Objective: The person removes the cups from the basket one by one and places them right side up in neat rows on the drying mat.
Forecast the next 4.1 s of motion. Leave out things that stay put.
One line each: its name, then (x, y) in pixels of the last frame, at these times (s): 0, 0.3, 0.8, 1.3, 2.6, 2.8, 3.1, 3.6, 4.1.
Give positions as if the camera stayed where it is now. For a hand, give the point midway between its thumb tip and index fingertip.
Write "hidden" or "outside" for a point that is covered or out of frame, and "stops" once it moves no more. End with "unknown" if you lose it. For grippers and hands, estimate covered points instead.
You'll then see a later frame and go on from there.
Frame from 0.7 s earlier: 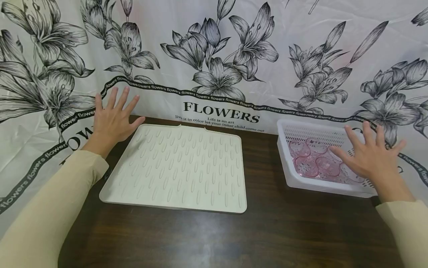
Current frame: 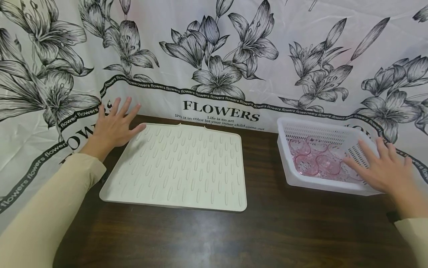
white plastic basket: (331, 156) (331, 156) (331, 156) (331, 156) (330, 156) (330, 156) (323, 154) (314, 152) (310, 149)
left hand: (137, 113) (139, 122) (140, 134) (140, 145) (139, 154) (140, 154) unknown
right hand: (353, 149) (361, 158) (370, 169) (380, 174) unknown

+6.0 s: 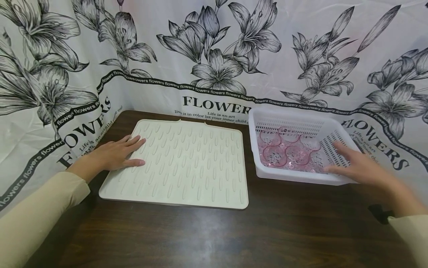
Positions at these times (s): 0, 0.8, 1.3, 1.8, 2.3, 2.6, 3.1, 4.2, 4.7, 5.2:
clear pink cup: (320, 162) (320, 162) (320, 161) (320, 162) (322, 159) (325, 154) (325, 143) (276, 130) (246, 142) (229, 158)
right hand: (326, 154) (316, 160) (318, 161) (317, 161) (321, 156) (325, 151) (325, 140) (275, 126) (244, 138) (226, 156)

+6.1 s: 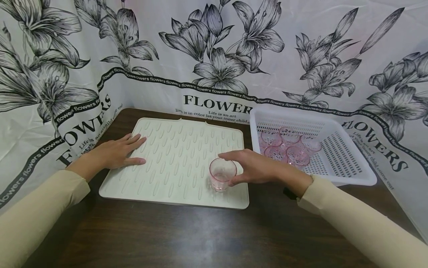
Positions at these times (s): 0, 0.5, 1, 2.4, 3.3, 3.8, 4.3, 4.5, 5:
clear pink cup: (310, 144) (310, 144) (310, 144) (310, 144) (310, 144) (309, 143) (309, 141) (311, 138) (312, 130)
right hand: (218, 171) (231, 164) (264, 144) (308, 134) (306, 142) (304, 143) (306, 140) (308, 135) (309, 125)

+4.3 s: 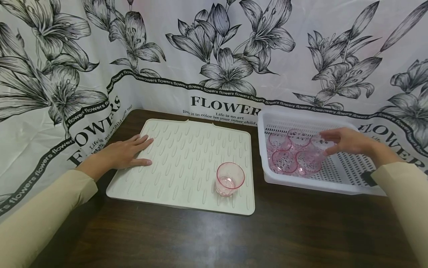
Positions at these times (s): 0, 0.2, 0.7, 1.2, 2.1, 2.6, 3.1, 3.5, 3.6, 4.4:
clear pink cup: (321, 146) (323, 142) (324, 133) (312, 124) (257, 123) (238, 135) (233, 142) stops
right hand: (318, 144) (320, 138) (322, 128) (310, 117) (256, 118) (234, 131) (227, 137) (227, 139) (227, 140) (236, 131)

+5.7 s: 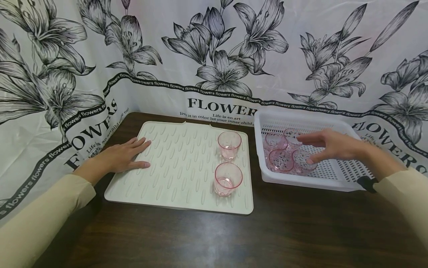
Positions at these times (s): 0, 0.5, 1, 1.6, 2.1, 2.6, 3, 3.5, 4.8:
clear pink cup: (304, 162) (304, 162) (304, 162) (304, 161) (306, 152) (303, 137) (285, 131) (246, 133) (200, 162)
right hand: (299, 150) (300, 157) (298, 160) (298, 161) (303, 151) (301, 133) (282, 127) (243, 130) (193, 158)

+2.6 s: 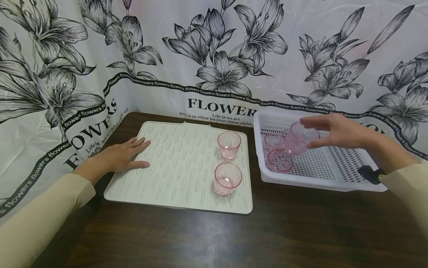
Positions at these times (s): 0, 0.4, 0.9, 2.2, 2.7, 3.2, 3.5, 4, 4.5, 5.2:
clear pink cup: (302, 137) (284, 131) (246, 133) (200, 162) (195, 170) (193, 171) (189, 172) stops
right hand: (300, 133) (282, 128) (243, 130) (193, 158) (188, 167) (186, 169) (185, 169) (191, 159) (225, 131) (267, 124)

